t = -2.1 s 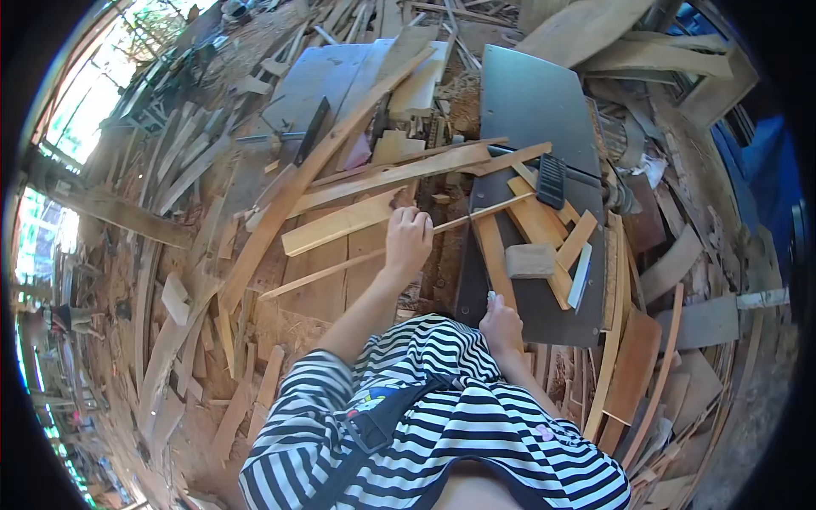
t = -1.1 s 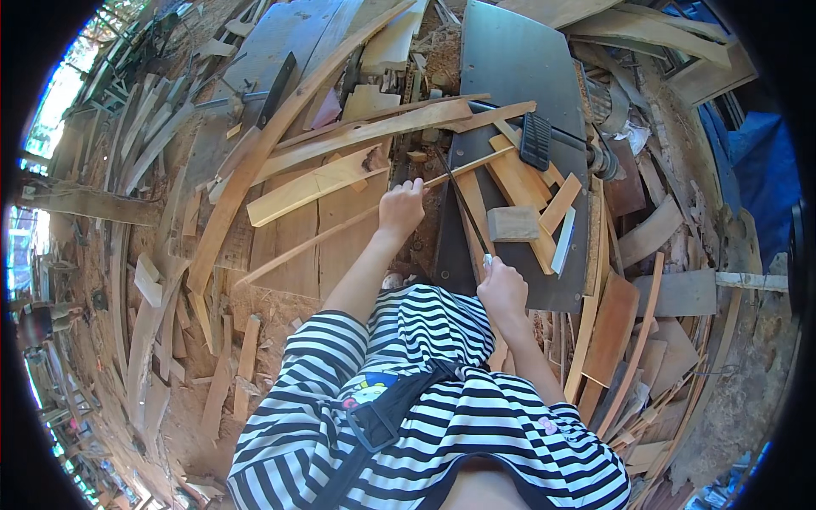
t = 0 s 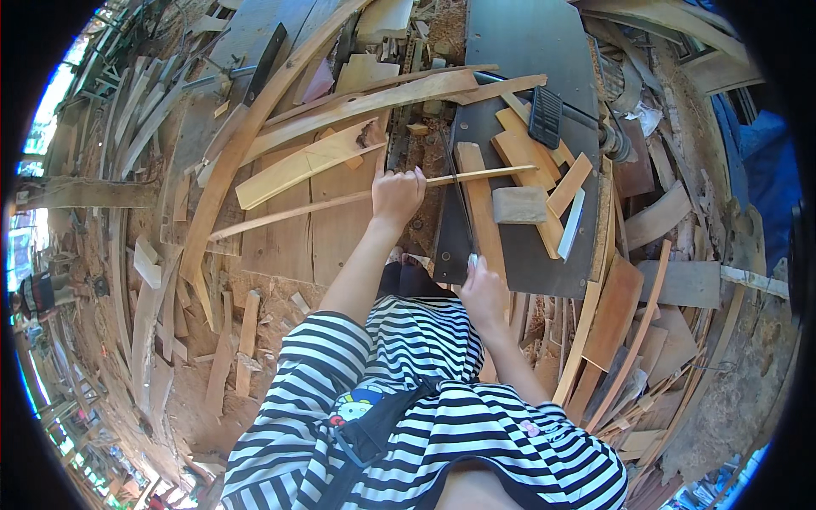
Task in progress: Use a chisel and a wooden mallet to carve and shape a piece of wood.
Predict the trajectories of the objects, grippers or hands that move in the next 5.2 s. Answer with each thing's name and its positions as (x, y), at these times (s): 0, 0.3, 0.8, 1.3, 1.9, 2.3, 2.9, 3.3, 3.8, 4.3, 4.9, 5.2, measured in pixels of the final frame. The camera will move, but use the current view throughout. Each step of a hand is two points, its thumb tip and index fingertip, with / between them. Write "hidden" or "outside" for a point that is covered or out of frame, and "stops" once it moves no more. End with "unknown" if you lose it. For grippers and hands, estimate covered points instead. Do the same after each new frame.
long thin wooden strip: (370, 195) (372, 194) (373, 199) (376, 189) (378, 189) (377, 189) (381, 187) stops
hacksaw blade with white wrapped grip: (464, 212) (457, 179) (461, 200) (458, 178) (462, 212) (464, 218) (461, 197) (461, 204) (463, 212) (465, 223) (465, 199) (468, 217)
right hand: (470, 266)/(475, 272) (466, 243)/(471, 249) (464, 250)/(468, 256) (463, 233)/(467, 240) (469, 274)/(471, 279) (468, 277)/(470, 281) (462, 258)/(464, 262) (462, 261)/(465, 266) (465, 269)/(467, 275) (470, 280)/(470, 285) (470, 259)/(473, 265) (474, 275)/(475, 281)

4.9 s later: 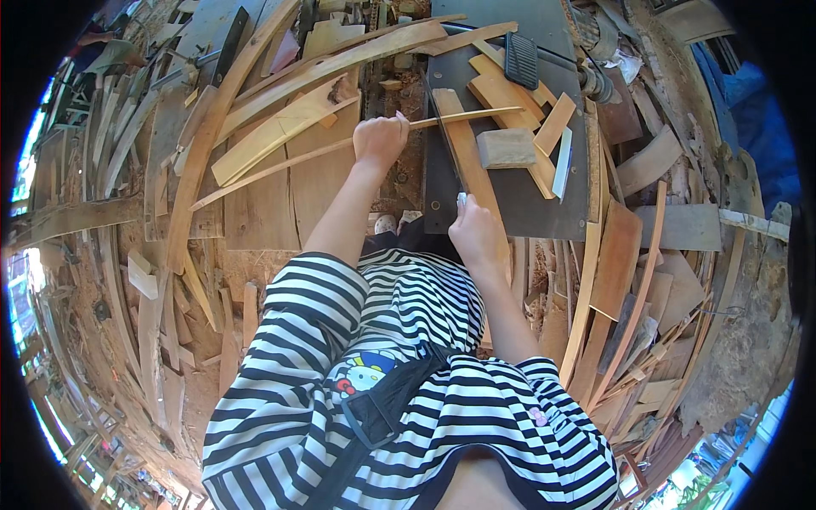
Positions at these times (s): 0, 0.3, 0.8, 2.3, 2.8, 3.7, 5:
hacksaw blade with white wrapped grip: (447, 147) (453, 165) (447, 136) (447, 142) (445, 135) (451, 158) (448, 144)
left hand: (403, 116)/(393, 136) (402, 116)/(392, 136) (403, 113)/(394, 134) (401, 110)/(395, 133) (403, 115)/(396, 137) (406, 116)/(395, 134) (419, 132)/(403, 139)
right hand: (461, 207)/(464, 214) (467, 223)/(469, 231) (454, 191)/(457, 196) (461, 207)/(465, 213) (462, 198)/(465, 202) (469, 215)/(471, 220) (467, 205)/(470, 211)

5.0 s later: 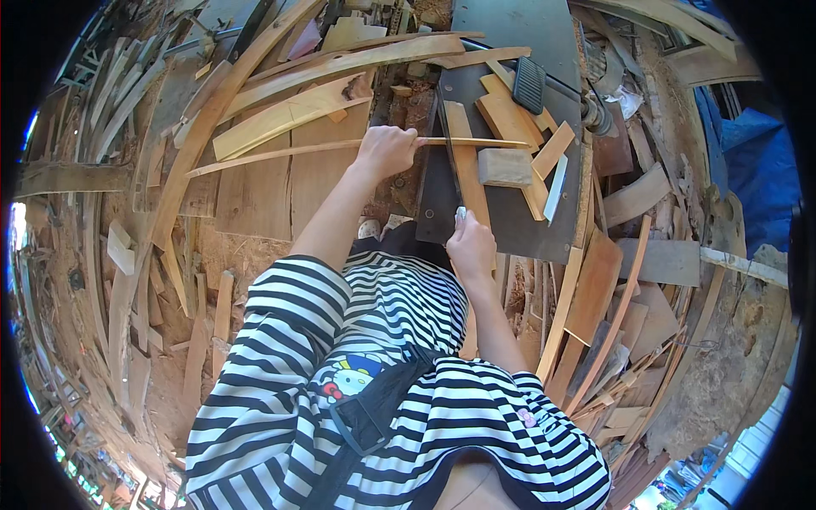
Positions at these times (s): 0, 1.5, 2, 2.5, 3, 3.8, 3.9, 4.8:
long thin wooden strip: (356, 143) (353, 155) (351, 158) (351, 158) (362, 156) (360, 157) (359, 158) (413, 162)
hacksaw blade with white wrapped grip: (450, 156) (438, 170) (433, 151) (436, 155) (438, 150) (508, 115) (508, 113) (537, 101)
left hand: (424, 140)/(407, 144) (406, 149)/(396, 148) (407, 153)/(395, 154) (407, 152)/(395, 153) (402, 152)/(392, 153) (403, 159)/(392, 158) (403, 161)/(391, 160) (411, 185)/(404, 166)
right hand: (461, 217)/(463, 223) (451, 231)/(452, 239) (443, 216)/(446, 220) (447, 202)/(449, 208) (456, 189)/(458, 194) (528, 159)/(532, 160) (530, 156)/(533, 156) (492, 187)/(514, 172)

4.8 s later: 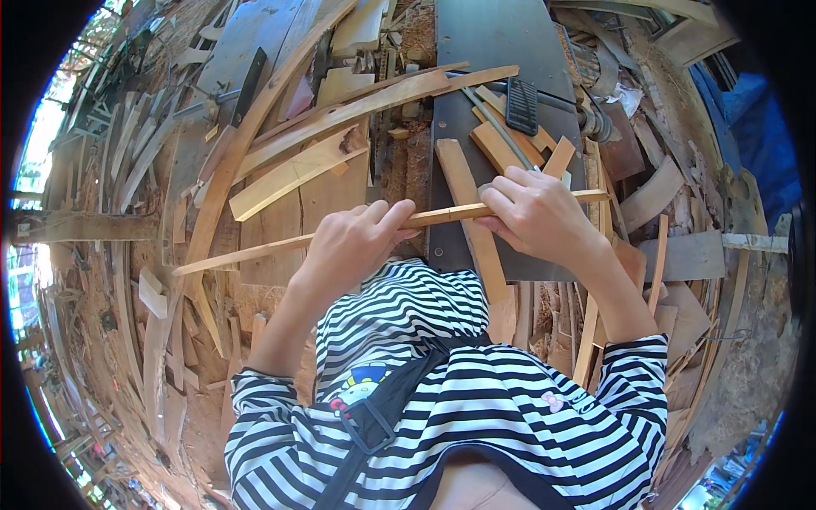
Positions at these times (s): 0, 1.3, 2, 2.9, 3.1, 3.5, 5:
long thin wooden strip: (389, 224) (321, 213) (321, 214) (287, 156) (280, 158) (287, 153) (287, 153)
short wooden stick: hidden (491, 162) (474, 173) (482, 191) (491, 197) (444, 221) (411, 193)
hacksaw blade with white wrapped grip: (500, 130) (500, 130) (500, 130) (500, 130) (500, 130) (500, 130) (518, 145)
left hand: (406, 233)/(398, 217) (367, 184)/(360, 184) (377, 179)/(368, 174) (362, 124)/(363, 111) (364, 137)/(362, 123) (437, 241)/(437, 230) (405, 201)/(404, 190)
right hand: (482, 225)/(501, 207) (472, 168)/(484, 167) (455, 174)/(471, 171) (476, 199)/(471, 215) (484, 202)/(485, 211) (445, 207)/(451, 217) (529, 180)/(535, 183)

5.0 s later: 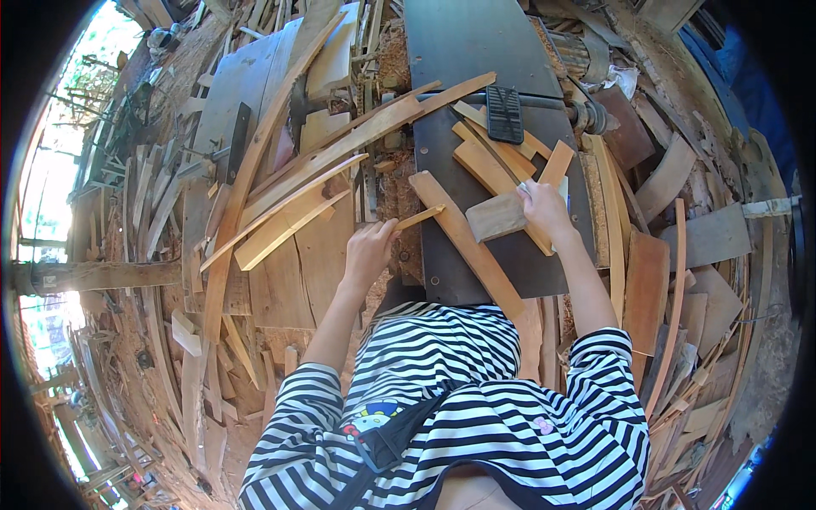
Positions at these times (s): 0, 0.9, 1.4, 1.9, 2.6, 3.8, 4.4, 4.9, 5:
short wooden stick: (400, 226) (392, 234) (392, 247) (385, 254) (385, 252) (386, 247) (386, 242) (390, 245) (391, 246)
hacksaw blade with white wrapped grip: (497, 159) (456, 244) (440, 257) (440, 268) (441, 269) (441, 263) (441, 269) stops
left hand: (396, 234)/(394, 223) (393, 236)/(383, 237) (397, 246)/(391, 248) (391, 254)/(386, 253) (396, 255)/(386, 256) (397, 248)/(388, 249) (396, 243)/(387, 243) (400, 246)/(391, 246) (403, 251)/(395, 250)
right hand: (520, 191)/(527, 193) (472, 286)/(476, 292) (456, 297)/(461, 302) (457, 313)/(460, 315) (457, 310)/(459, 311) (453, 313)/(456, 317) stops

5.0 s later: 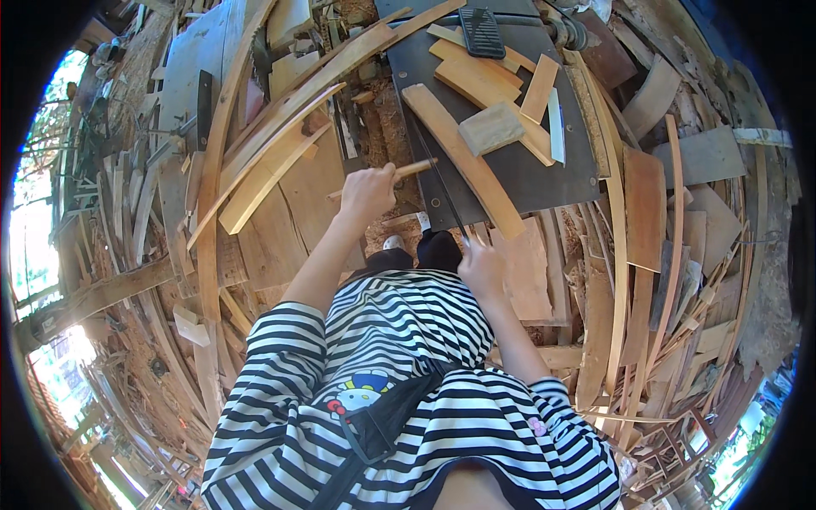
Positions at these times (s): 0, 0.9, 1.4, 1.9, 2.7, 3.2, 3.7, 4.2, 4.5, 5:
short wooden stick: (384, 177) (389, 181) (384, 175) (386, 180) (390, 189) stops
hacksaw blade with white wrapped grip: (444, 189) (440, 176) (441, 208) (441, 201) (457, 225) (449, 210) (449, 206) (449, 205) (449, 209) (454, 216)
left hand: (397, 180)/(388, 180) (400, 182)/(390, 183) (395, 174)/(384, 176) (401, 181)/(389, 182) (406, 189)/(396, 190) stops
right hand: (461, 238)/(462, 242) (450, 225)/(453, 229) (451, 260)/(453, 263) (448, 259)/(451, 261) (468, 280)/(471, 285) (464, 262)/(466, 264) (462, 261)/(466, 265) (465, 267)/(467, 265) (467, 271)/(469, 271) (470, 274)/(473, 277)

